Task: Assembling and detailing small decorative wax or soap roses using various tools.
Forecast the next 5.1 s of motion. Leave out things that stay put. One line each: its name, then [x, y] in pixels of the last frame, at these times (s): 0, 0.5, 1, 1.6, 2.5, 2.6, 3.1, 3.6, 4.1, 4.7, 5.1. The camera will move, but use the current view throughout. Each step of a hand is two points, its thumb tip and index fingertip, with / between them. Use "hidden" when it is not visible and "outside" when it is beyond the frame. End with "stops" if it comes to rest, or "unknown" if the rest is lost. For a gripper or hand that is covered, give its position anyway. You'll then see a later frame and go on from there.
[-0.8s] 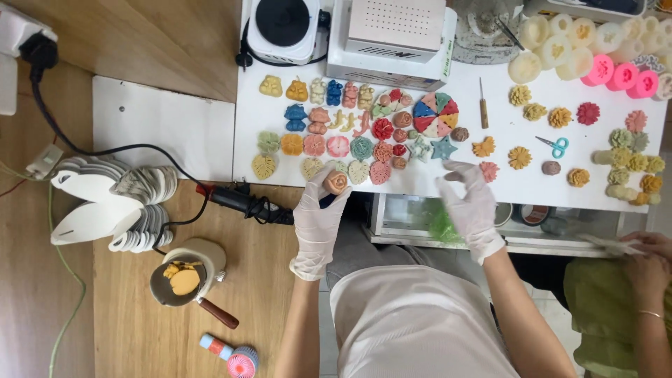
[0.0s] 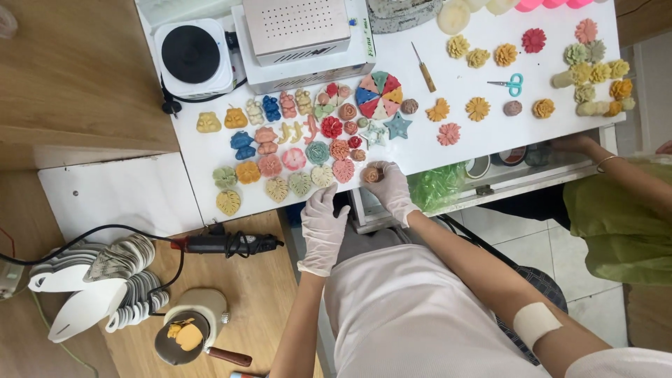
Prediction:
pale green wax rose: [562, 80] [562, 80] [562, 80] [562, 80] [565, 73] [565, 72] [515, 106] [427, 117] [505, 34] outside outside
wooden-handled awl: [424, 70] [424, 70] [424, 70] [424, 70] [424, 70] [424, 70] [424, 70] [423, 80] [440, 71] outside outside
left hand: [349, 209]/[333, 184] [353, 208]/[339, 184] [356, 206]/[345, 181] [377, 182]/[370, 155] [537, 134]/[528, 109] [534, 132]/[519, 109] [516, 120]/[513, 78] [453, 113]/[428, 91] [541, 33]/outside outside outside
right hand: [361, 183]/[371, 168] [361, 181]/[371, 164] [375, 189]/[382, 170] [479, 168]/[488, 153] [561, 82]/[555, 77] [568, 78]/[574, 62] [529, 119]/[524, 95] [437, 95]/[434, 69] [460, 61]/[454, 58] outside outside

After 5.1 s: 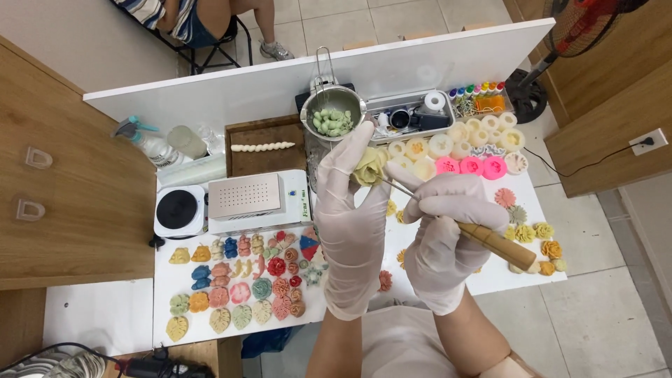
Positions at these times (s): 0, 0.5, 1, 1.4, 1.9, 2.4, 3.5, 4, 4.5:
pale green wax rose: [370, 167] [384, 171] [387, 170] [379, 171] [367, 171] [339, 179] [313, 159] [332, 113] [327, 111]
wooden-handled awl: [464, 227] [454, 221] [452, 217] [433, 214] [419, 198] [370, 204] [358, 182] [351, 133] [353, 118]
left hand: [389, 177]/[368, 130] [396, 182]/[379, 136] [398, 181]/[383, 136] [392, 183]/[377, 138] [388, 178]/[359, 136] [319, 173]/[340, 163] [289, 151]/[301, 139] [317, 96]/[326, 98] [317, 97]/[322, 99]
right hand: [445, 230]/[441, 203] [435, 214]/[432, 198] [437, 210]/[430, 196] [414, 202]/[399, 208] [398, 192]/[400, 184] [354, 206]/[352, 189] [348, 184]/[359, 174] [346, 128]/[351, 121] [344, 115]/[354, 109]

